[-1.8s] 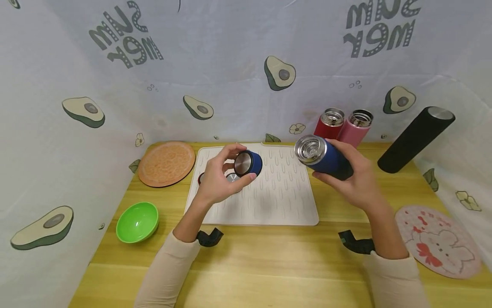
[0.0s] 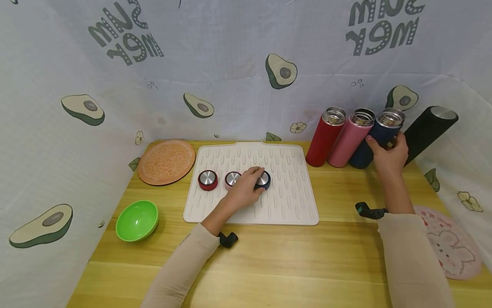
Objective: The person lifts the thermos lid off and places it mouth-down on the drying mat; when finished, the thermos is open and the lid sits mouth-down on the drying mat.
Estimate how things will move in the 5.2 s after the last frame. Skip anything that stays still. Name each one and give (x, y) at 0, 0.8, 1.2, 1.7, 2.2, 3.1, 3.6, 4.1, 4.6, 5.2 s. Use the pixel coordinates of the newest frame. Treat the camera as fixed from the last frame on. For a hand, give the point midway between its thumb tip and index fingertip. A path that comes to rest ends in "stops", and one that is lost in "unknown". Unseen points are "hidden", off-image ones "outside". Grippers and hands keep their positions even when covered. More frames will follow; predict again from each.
black thermos body: (421, 136) (421, 136) (421, 136) (416, 142) (413, 149) (346, 162) (315, 170) (293, 176) (291, 183) (291, 188)
black thermos lid: (441, 116) (441, 116) (441, 116) (441, 117) (438, 122) (340, 129) (291, 146) (260, 169) (256, 180) (254, 182)
left hand: (274, 179) (276, 181) (280, 182) (287, 187) (291, 190) (276, 170) (270, 165) (272, 170) (274, 183) (271, 187)
right hand: (392, 130) (407, 132) (428, 135) (437, 133) (434, 137) (356, 147) (318, 161) (291, 179) (286, 186) (289, 192)

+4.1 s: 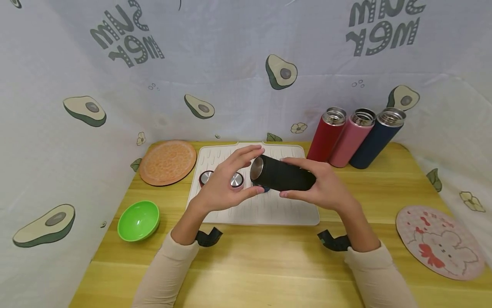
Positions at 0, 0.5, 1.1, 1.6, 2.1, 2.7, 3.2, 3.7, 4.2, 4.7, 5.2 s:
black thermos body: (292, 177) (291, 184) (290, 188) (290, 186) (290, 181) (290, 176) (293, 184) (291, 179) (290, 176) (295, 179) (293, 179)
black thermos lid: (261, 169) (257, 181) (254, 183) (253, 182) (253, 175) (254, 169) (257, 177) (255, 173) (252, 167) (258, 171) (257, 170)
left hand: (272, 171) (275, 183) (271, 187) (270, 185) (269, 177) (267, 166) (270, 180) (266, 175) (262, 164) (264, 173) (262, 172)
right hand: (292, 179) (286, 187) (289, 192) (288, 190) (287, 185) (286, 179) (292, 186) (290, 183) (288, 179) (296, 182) (293, 181)

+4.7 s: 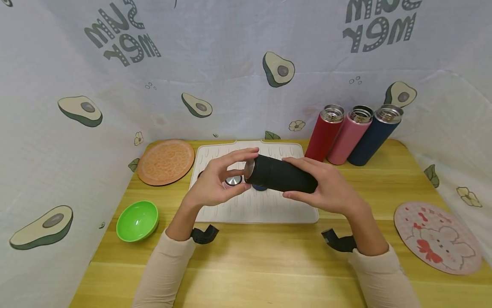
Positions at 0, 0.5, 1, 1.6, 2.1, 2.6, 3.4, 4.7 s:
right hand: (294, 179) (292, 179) (292, 178) (292, 179) (294, 175) (295, 178) (294, 178) (303, 172)

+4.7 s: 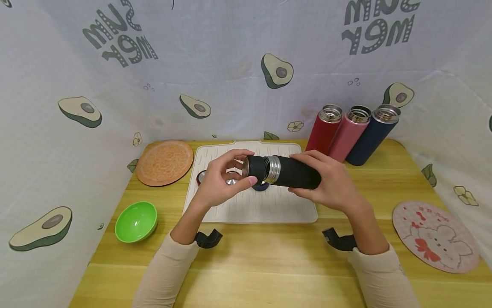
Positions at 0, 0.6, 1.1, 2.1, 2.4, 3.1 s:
black thermos body: (295, 173) (337, 149) (387, 135) (411, 135) (404, 139) (400, 140)
black thermos lid: (255, 169) (255, 169) (264, 169) (286, 180) stops
left hand: (263, 167) (267, 168) (278, 169) (300, 178) (302, 179) (298, 177)
right hand: (301, 176) (346, 149) (406, 129) (429, 125) (421, 129) (447, 123)

